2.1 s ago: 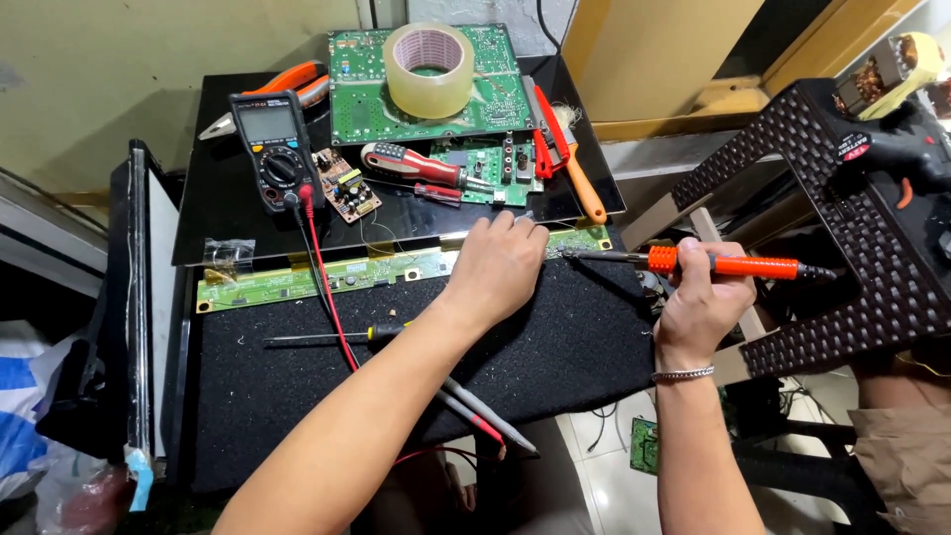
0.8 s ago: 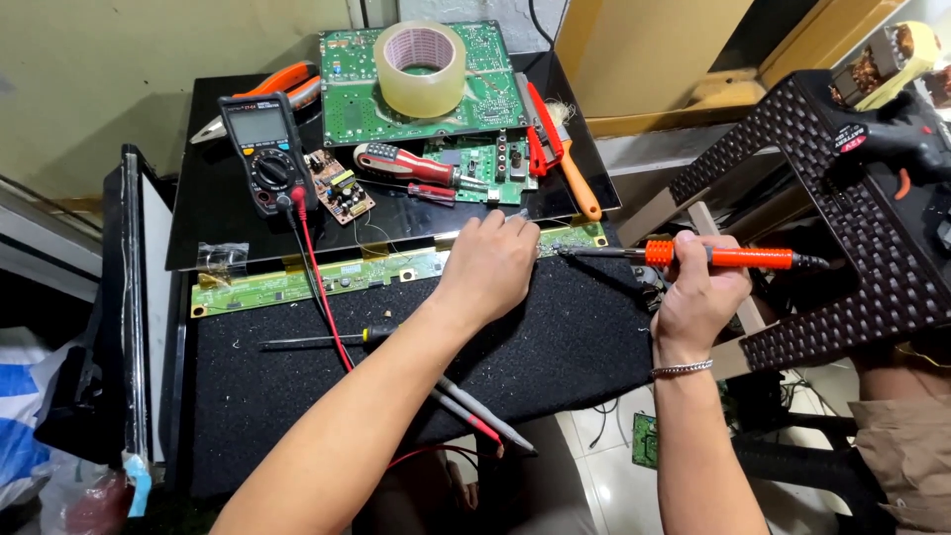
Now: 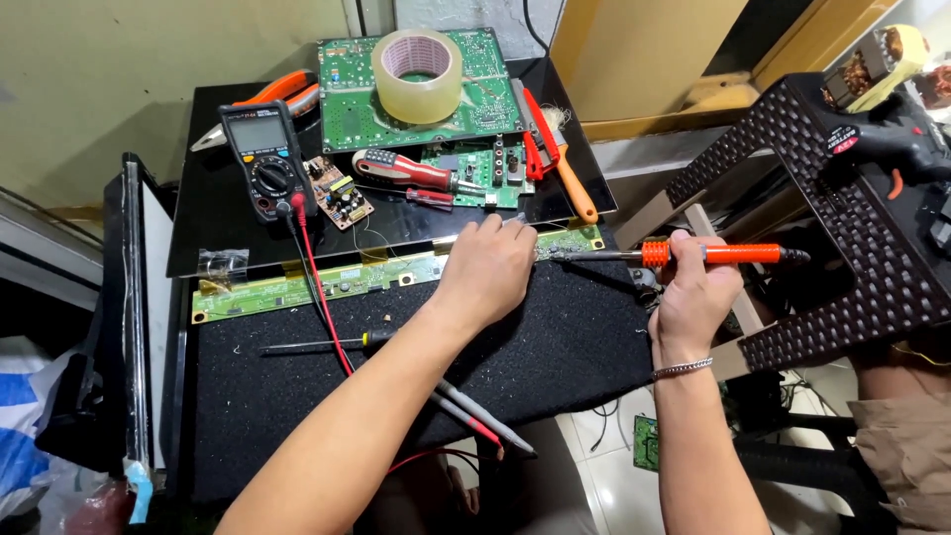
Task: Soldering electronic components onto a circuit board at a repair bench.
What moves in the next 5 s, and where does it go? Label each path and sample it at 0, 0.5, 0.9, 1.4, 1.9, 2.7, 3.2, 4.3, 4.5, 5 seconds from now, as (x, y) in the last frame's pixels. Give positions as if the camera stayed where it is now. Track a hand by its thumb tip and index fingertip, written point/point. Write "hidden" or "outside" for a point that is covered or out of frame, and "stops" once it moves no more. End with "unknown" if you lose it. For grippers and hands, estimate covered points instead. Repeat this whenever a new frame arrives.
orange soldering iron: (684, 254) (692, 258) (683, 255) (690, 257) (720, 264) (759, 251) (694, 264) (682, 259) stops
right hand: (679, 236)/(678, 248) (692, 238)/(689, 252) (677, 236)/(676, 248) (689, 237)/(687, 250) (732, 245)/(723, 259) (740, 226)/(753, 223) (697, 249)/(692, 257) (679, 240)/(678, 247) stops

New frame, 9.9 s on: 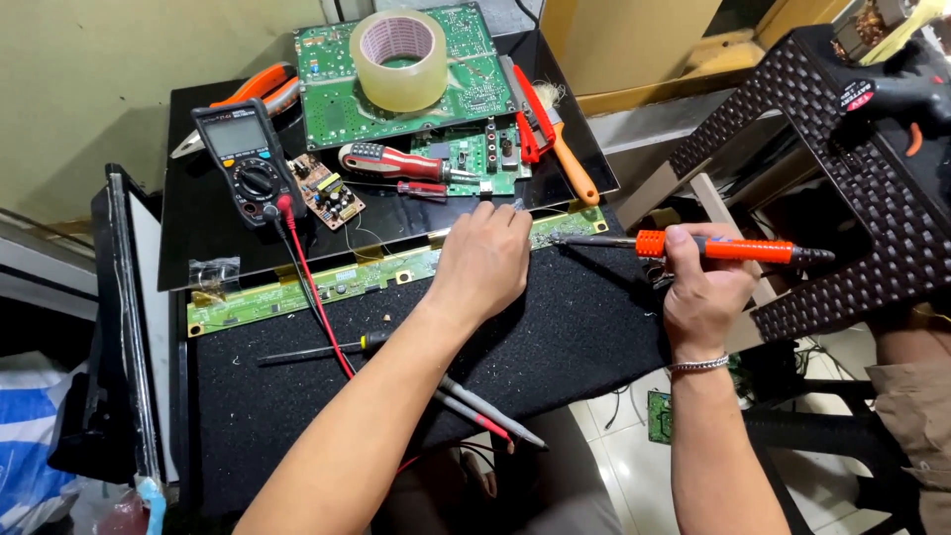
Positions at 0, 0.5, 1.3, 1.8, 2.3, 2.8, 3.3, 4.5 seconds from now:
right hand: (669, 224)/(678, 228) (676, 224)/(684, 229) (690, 223)/(690, 230) stops

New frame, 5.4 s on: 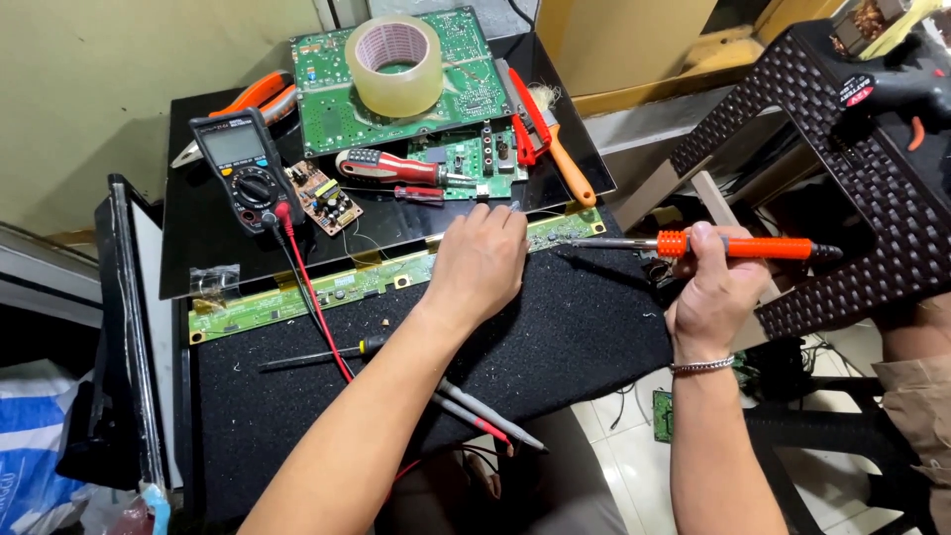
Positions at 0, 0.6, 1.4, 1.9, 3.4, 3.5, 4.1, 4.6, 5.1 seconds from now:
orange soldering iron: (703, 247) (762, 216) (678, 234) (604, 232) (546, 238) (547, 237) hidden hidden hidden
grey multimeter probe with black lead: (490, 415) (490, 415) (490, 415) (490, 415) (490, 415) (490, 415) (490, 415) (489, 393) (552, 323)
grey multimeter probe with red lead: (470, 416) (470, 416) (470, 416) (470, 416) (470, 416) (470, 416) (470, 416) (473, 396) (522, 326)
small blue hand tool: hidden hidden hidden (503, 251) (508, 249) (508, 248) (501, 249) (498, 234) (503, 216)
left hand: (524, 246)/(516, 236) (521, 241)/(513, 236) (528, 252)/(508, 253) (531, 241)/(513, 250) (533, 239)/(516, 247) (533, 238)/(516, 245) (523, 243)/(505, 245) (523, 227)/(502, 234) (508, 220)/(486, 224)
right hand: (701, 223)/(699, 234) (782, 209)/(766, 212) (693, 230)/(681, 235) (621, 231)/(607, 238) (556, 230)/(552, 252) (558, 230)/(550, 255) (660, 241)/(647, 233) (488, 402)/(500, 383) (541, 335)/(541, 310)

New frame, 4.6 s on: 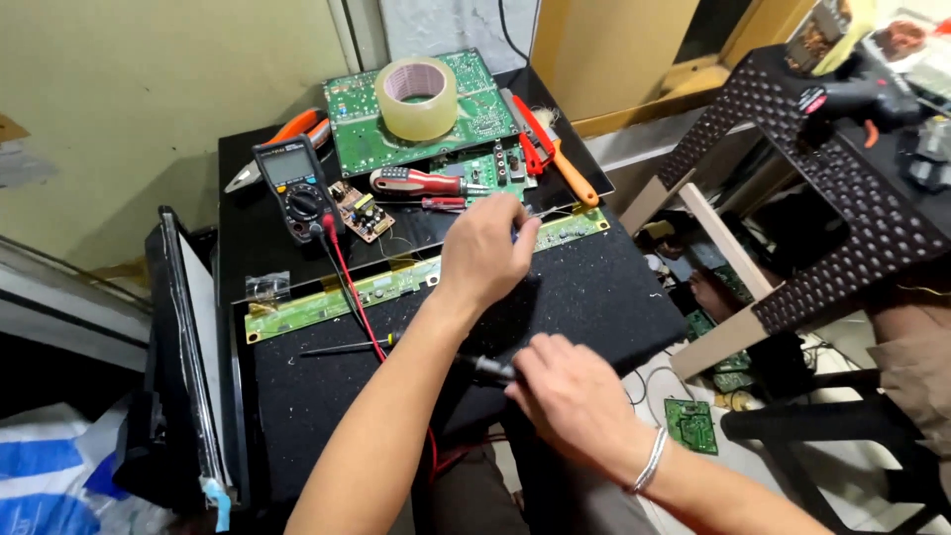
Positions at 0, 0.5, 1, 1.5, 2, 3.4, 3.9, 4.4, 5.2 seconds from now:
grey multimeter probe with black lead: (517, 374) (568, 308) (615, 271) (597, 286) (610, 280) (651, 273) (649, 272) (646, 236) (615, 244)
grey multimeter probe with red lead: (502, 379) (543, 312) (549, 327) stops
left hand: (537, 224)/(519, 231) (523, 221)/(503, 227) (530, 240)/(514, 243) stops
right hand: (516, 383)/(526, 365) (559, 319)/(558, 299) (605, 268)/(602, 235) (576, 269)/(574, 257) (592, 262)/(590, 249) (638, 251)/(633, 243) (637, 249)/(629, 244) (625, 229)/(620, 211) (611, 232)/(602, 223)

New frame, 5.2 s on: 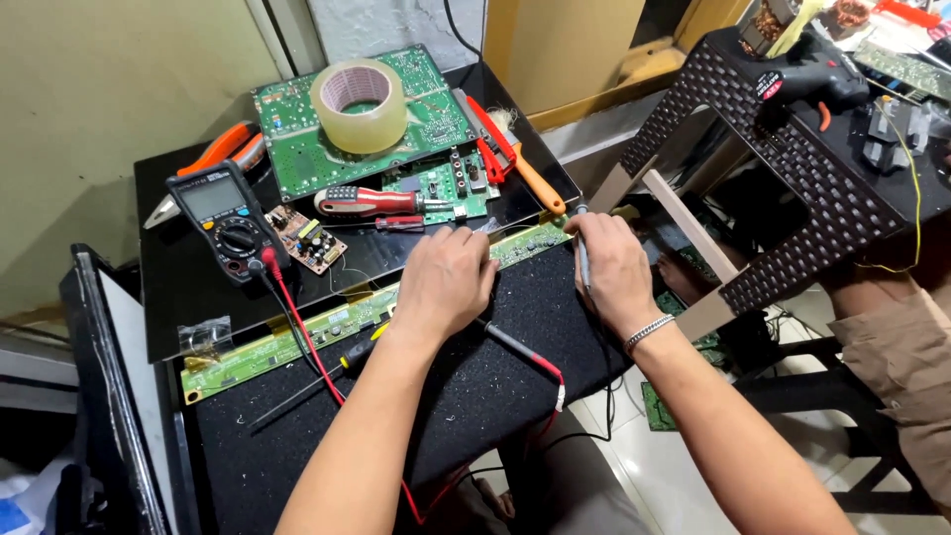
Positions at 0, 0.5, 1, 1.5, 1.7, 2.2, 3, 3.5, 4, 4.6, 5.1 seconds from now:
grey multimeter probe with black lead: (584, 253) (585, 249) (597, 248) (585, 255) (585, 256) (587, 259) (580, 261) (628, 232) (627, 260) (609, 257) (603, 229)
right hand: (579, 240)/(569, 231) (572, 239)/(576, 226) (588, 239)/(586, 236) (576, 237)/(583, 242) (577, 238)/(584, 241) (578, 244)/(577, 244) (578, 240)/(588, 244) (624, 223)/(622, 200) (592, 235)/(589, 219) (561, 248)/(552, 250) (549, 235)/(547, 246)

